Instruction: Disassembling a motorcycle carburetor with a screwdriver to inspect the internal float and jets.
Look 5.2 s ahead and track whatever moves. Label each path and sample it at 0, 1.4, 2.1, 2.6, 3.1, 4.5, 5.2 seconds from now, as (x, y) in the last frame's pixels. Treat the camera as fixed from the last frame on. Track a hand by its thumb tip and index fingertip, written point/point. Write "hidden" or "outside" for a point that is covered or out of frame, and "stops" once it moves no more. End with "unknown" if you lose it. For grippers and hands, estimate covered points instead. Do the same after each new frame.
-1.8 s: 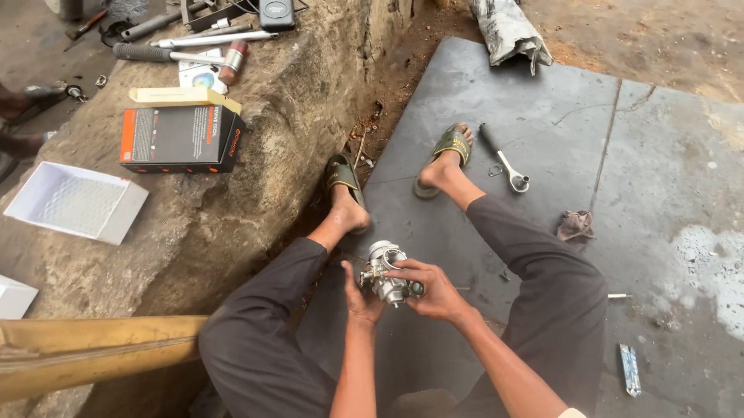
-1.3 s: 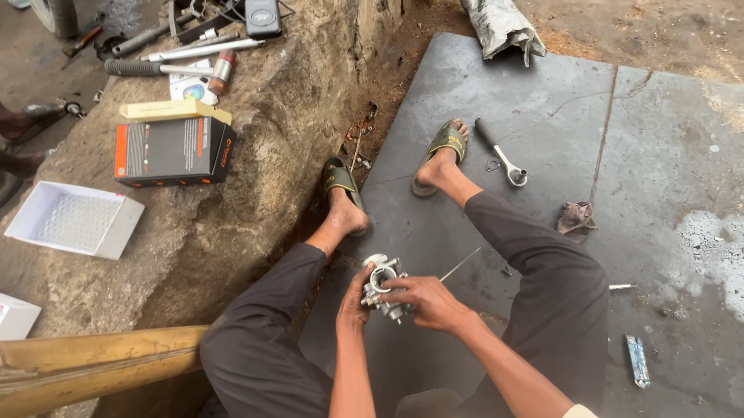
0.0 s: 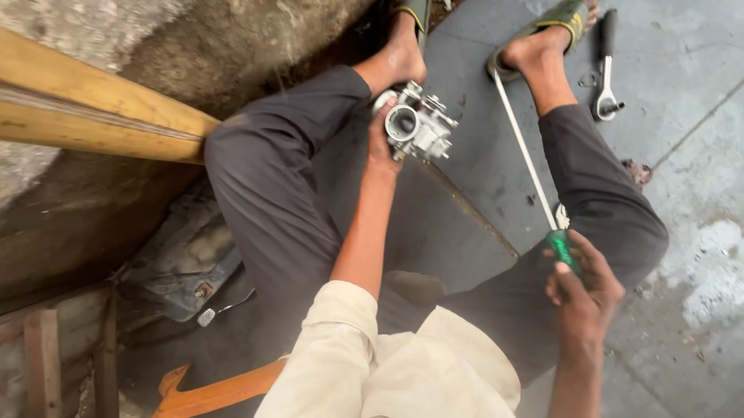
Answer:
silver metal carburetor: (416, 125) (408, 114) (414, 111) (418, 115) (425, 119) (414, 145) (417, 141)
long green-handled screwdriver: (538, 192) (502, 231) (497, 228) (497, 239) (476, 248) (595, 141) (604, 145)
left hand: (391, 99)/(410, 94) (379, 82)/(393, 84) (399, 75)/(403, 80) (401, 79)/(412, 83) (417, 84)/(423, 88) (379, 123)/(405, 123) (382, 121)/(409, 118)
right hand: (554, 263)/(566, 235) (555, 294)/(553, 263) (538, 285)/(530, 257) (548, 292)/(541, 265) (518, 311)/(505, 291) (554, 139)/(576, 120) (583, 136)/(611, 138)

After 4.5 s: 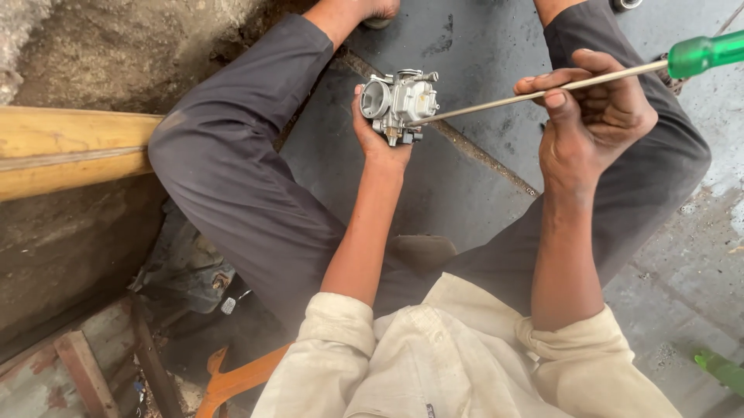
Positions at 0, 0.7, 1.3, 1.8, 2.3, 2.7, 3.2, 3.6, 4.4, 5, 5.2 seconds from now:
silver metal carburetor: (398, 106) (399, 101) (399, 102) (411, 108) (410, 111) (412, 113) (413, 119) (410, 112) (407, 99) (409, 89) (411, 90)
long green-handled screwdriver: (604, 79) (616, 83) (615, 83) (646, 106) (616, 177) (522, 229) (505, 254) (484, 241) (510, 224) (504, 214) (509, 211)
left hand: (353, 88)/(384, 82) (355, 86)/(385, 76) (355, 89)/(386, 78) (366, 91)/(392, 78) (369, 94)/(394, 83) (373, 85)/(396, 78) (380, 97)/(403, 87) (382, 82)/(396, 81) (378, 70)/(386, 66) (380, 51)/(388, 46) (379, 51)/(393, 49)
right hand: (549, 85)/(577, 54) (587, 75)/(626, 71) (580, 74)/(615, 71) (611, 101)/(593, 85) (661, 179)/(567, 146) (557, 240)/(524, 226) (540, 291)/(506, 254) (526, 302)/(507, 261) (558, 286)/(546, 248) (555, 278)/(540, 253) (563, 274)/(548, 249)

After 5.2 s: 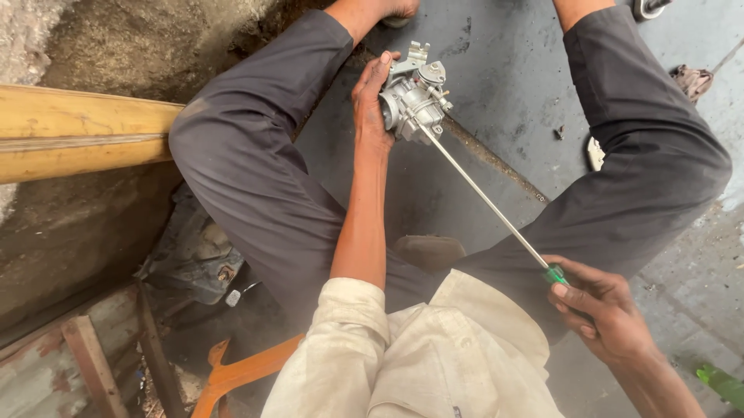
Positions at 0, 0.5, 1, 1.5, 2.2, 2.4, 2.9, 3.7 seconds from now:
silver metal carburetor: (414, 98) (418, 107) (413, 114) (418, 114) (419, 106) (419, 102) (433, 124) (477, 145)
long green-handled screwdriver: (506, 223) (533, 226) (533, 232) (515, 246) (509, 243) (518, 237) (526, 203) (615, 54)
left hand: (384, 57)/(398, 56) (391, 69)/(396, 66) (395, 77)/(404, 73) (411, 73)/(411, 82) (407, 66)/(402, 80) (401, 58)/(401, 73) (399, 97)/(418, 88) (455, 146)/(433, 88)
right hand: (557, 289)/(543, 263) (576, 287)/(582, 249) (586, 294)/(590, 263) (567, 311)/(551, 283) (545, 313)/(545, 281) (562, 311)/(561, 277) (563, 264)/(577, 227) (506, 152)/(534, 146)

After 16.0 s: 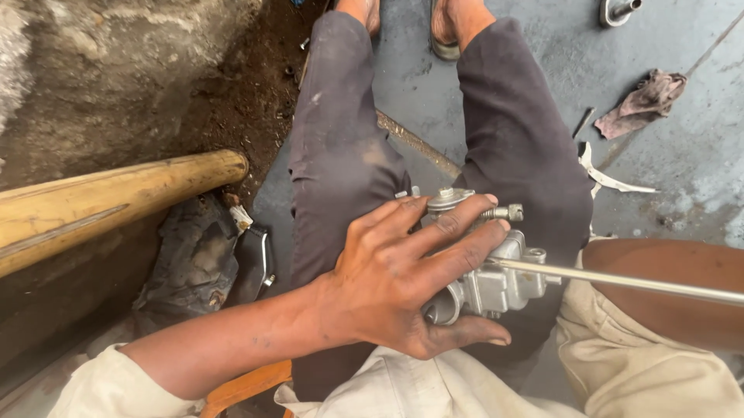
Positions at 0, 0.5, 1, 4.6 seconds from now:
silver metal carburetor: (482, 261) (485, 277) (484, 329) (436, 274)
long green-handled screwdriver: hidden hidden outside (677, 123)
left hand: (502, 340)/(497, 227) (503, 345)/(500, 234) (501, 379)/(493, 282) (458, 322)/(432, 240)

